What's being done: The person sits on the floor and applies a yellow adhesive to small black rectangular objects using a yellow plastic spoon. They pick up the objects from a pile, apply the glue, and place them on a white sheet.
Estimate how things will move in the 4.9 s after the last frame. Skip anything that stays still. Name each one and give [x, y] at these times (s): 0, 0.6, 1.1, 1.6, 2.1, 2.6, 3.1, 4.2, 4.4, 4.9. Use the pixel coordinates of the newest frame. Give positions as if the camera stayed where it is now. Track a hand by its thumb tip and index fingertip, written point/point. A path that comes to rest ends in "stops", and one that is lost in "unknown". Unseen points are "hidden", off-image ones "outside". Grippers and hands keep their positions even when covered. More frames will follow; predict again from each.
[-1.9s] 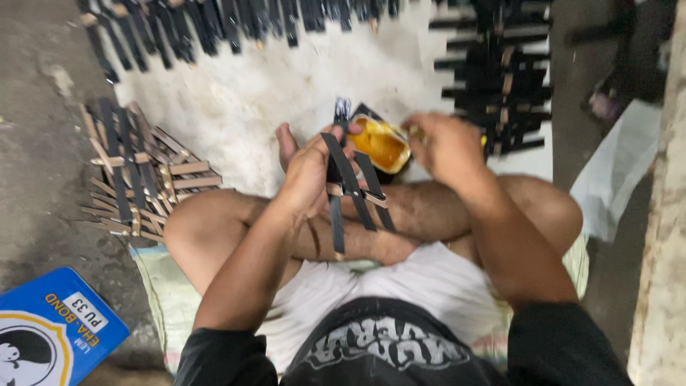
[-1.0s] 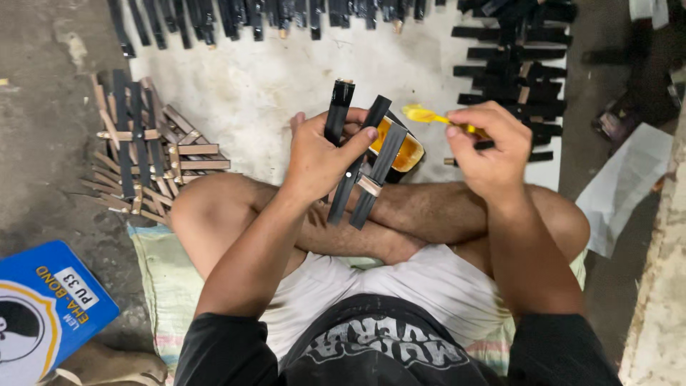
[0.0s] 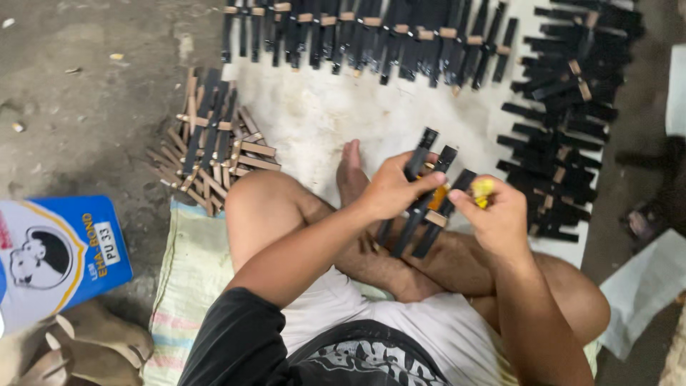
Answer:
yellow plastic glue brush: [482, 193] [510, 172] [481, 188] [491, 182] [481, 183] [444, 210] [467, 198] [465, 204] [450, 202] [444, 213]
black three-strip sandal strap: [420, 198] [415, 205] [403, 208] [405, 201] [439, 163] [361, 131] [386, 135] [398, 133] [404, 141] [396, 135]
left hand: [444, 182]/[436, 161] [438, 201]/[431, 156] [429, 206]/[424, 143] [427, 194]/[426, 158] [439, 175]/[449, 171] [384, 131]/[380, 126] [410, 154]/[401, 119] [413, 159]/[410, 119] [414, 163]/[416, 127] [408, 158]/[410, 121]
right hand: [457, 197]/[468, 190] [506, 190]/[514, 179] [492, 193]/[498, 187] [475, 194]/[483, 188] [455, 195]/[465, 188] [458, 209]/[452, 204] [477, 208]/[476, 199] [479, 208]/[483, 202] [470, 206]/[471, 201] [463, 214]/[462, 208]

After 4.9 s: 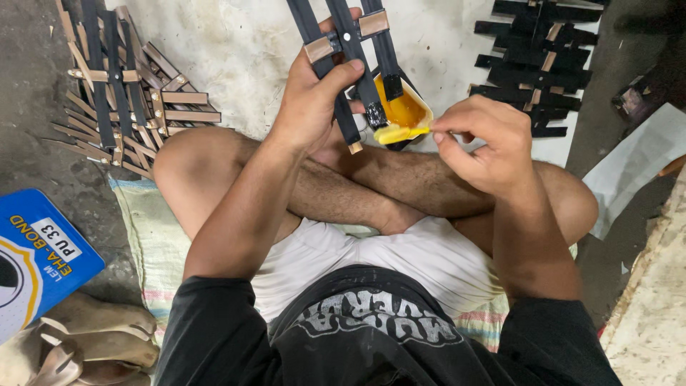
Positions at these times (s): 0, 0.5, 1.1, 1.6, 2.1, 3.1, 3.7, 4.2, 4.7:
yellow plastic glue brush: [413, 132] [485, 73] [407, 123] [394, 131] [499, 110] hidden outside [486, 21] [495, 25]
black three-strip sandal strap: [346, 38] [403, 86] [351, 26] [348, 31] [367, 34] outside stops
black three-strip sandal strap: [113, 75] [113, 75] [113, 75] [113, 75] [113, 75] [113, 75] [113, 75] [89, 47] [40, 53]
left hand: [360, 68]/[355, 14] [402, 111]/[406, 80] [362, 64]/[367, 39] [360, 63]/[362, 39] [371, 76]/[376, 53] [404, 105]/[392, 113] [429, 106]/[424, 66] [118, 56]/[69, 46] [51, 67]/[40, 88]
right hand: [435, 129]/[433, 122] [452, 97]/[458, 74] [435, 123]/[437, 117] [421, 132]/[420, 129] [456, 126]/[462, 102] unknown

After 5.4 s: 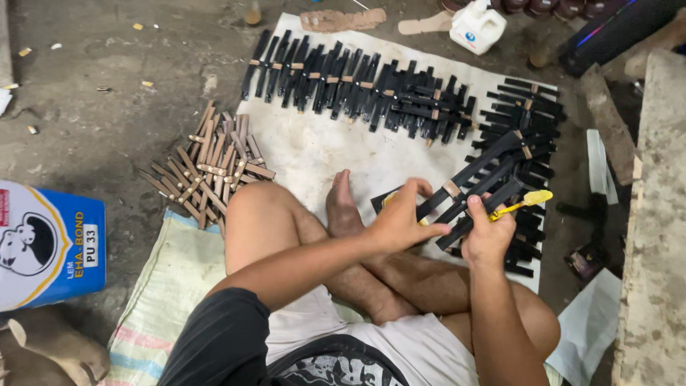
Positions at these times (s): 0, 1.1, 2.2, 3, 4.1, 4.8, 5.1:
yellow plastic glue brush: [518, 205] [438, 247] [449, 200] [447, 209] [458, 220] [444, 213] [442, 206]
black three-strip sandal strap: [472, 193] [380, 196] [392, 229] [381, 238] [395, 234] [377, 231] [378, 233]
left hand: [441, 222]/[423, 189] [386, 159]/[390, 156] [405, 201]/[408, 193] [408, 216]/[408, 208] [418, 228]/[415, 209] [406, 217]/[400, 190] [406, 221]/[402, 195]
right hand: [469, 199]/[476, 194] [448, 248]/[447, 240] [444, 211]/[449, 204] [453, 212]/[455, 206] [431, 224]/[439, 219] [457, 217]/[457, 211] [451, 220]/[451, 212]

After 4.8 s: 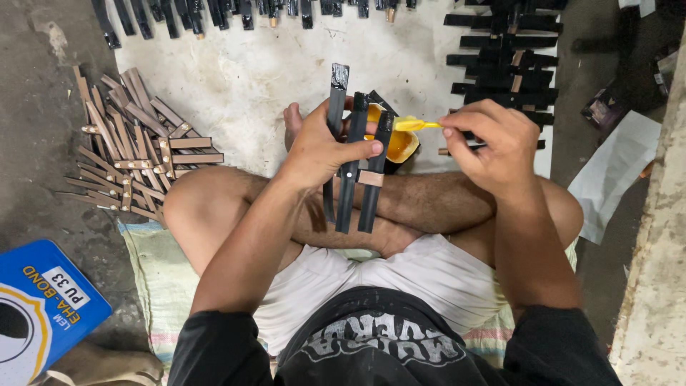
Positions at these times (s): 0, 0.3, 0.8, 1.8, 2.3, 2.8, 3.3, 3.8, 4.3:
yellow plastic glue brush: [427, 125] [423, 111] [466, 101] [428, 153] [399, 137] [407, 154] [390, 146] [401, 158] [480, 99]
black three-strip sandal strap: [350, 166] [355, 168] [393, 106] [311, 62] [335, 88] [333, 87] [338, 82] [332, 82] [420, 122]
left hand: [379, 146]/[363, 106] [380, 150]/[368, 111] [373, 107]/[390, 98] [344, 81]/[340, 72] [363, 109]/[357, 101] [359, 109]/[355, 97] [360, 114]/[358, 91] [358, 113]/[357, 89] [399, 166]/[402, 148]
right hand: [445, 125]/[443, 120] [437, 126]/[436, 116] [423, 130]/[425, 119] [438, 153]/[433, 144] [420, 138]/[416, 132] [429, 153]/[421, 144] [415, 147]/[409, 141] [425, 157]/[420, 147] [440, 123]/[445, 107]

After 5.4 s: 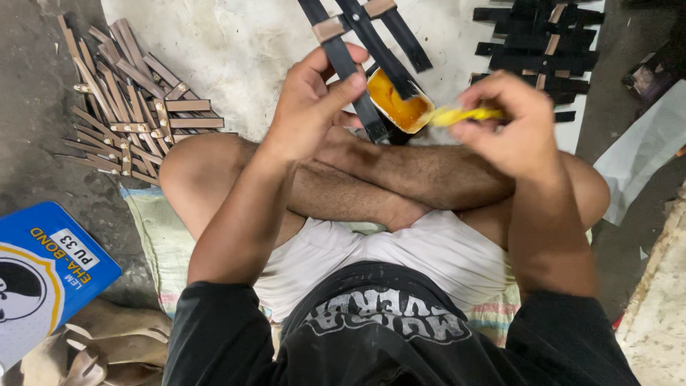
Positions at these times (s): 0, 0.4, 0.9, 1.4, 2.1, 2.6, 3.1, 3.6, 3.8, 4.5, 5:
yellow plastic glue brush: [467, 115] [506, 75] [560, 49] [544, 43] [531, 21] [529, 21] [500, 57] [430, 87] [485, 59] [436, 91] [469, 71]
black three-strip sandal strap: [359, 27] [435, 92] hidden hidden outside stops
black three-strip sandal strap: hidden hidden hidden hidden [78, 57] outside [412, 46] [381, 51] [422, 103] [319, 68] [382, 140]
left hand: [363, 84]/[366, 60] [416, 105]/[415, 88] unknown
right hand: [454, 123]/[460, 99] [467, 95]/[471, 73] [528, 57]/[545, 38] [514, 51]/[529, 32] [509, 35]/[526, 15] [502, 36]/[518, 17] [452, 77]/[435, 59] [412, 92]/[413, 84] [459, 80]/[447, 72] [445, 99]/[443, 90] [478, 85]/[483, 69]

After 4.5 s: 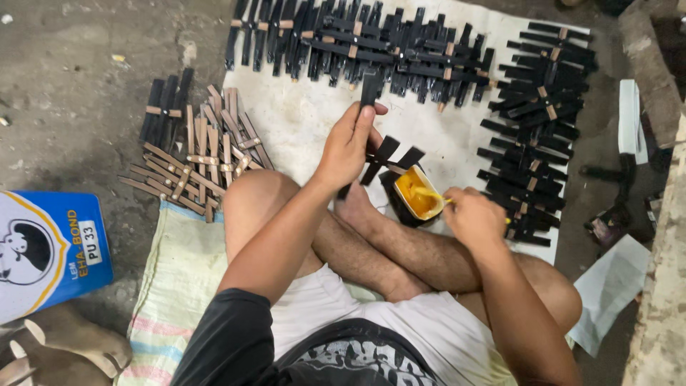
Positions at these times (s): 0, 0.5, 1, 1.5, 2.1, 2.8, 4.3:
yellow plastic glue brush: [445, 200] [476, 185] [470, 180] [490, 215] [481, 183] [459, 182] [458, 195]
black three-strip sandal strap: [375, 155] [407, 216] [395, 218] [405, 219] [397, 198] [403, 218] [398, 206]
left hand: [371, 113]/[385, 115] [419, 180]/[425, 165] [414, 176]/[420, 166] [404, 153]/[417, 171] [413, 177]/[408, 162] [419, 194]/[416, 173] [419, 205]/[406, 146]
right hand: [451, 207]/[450, 201] [481, 196]/[486, 185] [475, 188]/[477, 179] [443, 209]/[445, 204] [483, 194]/[484, 187] [469, 190]/[471, 183] [473, 199]/[471, 193]

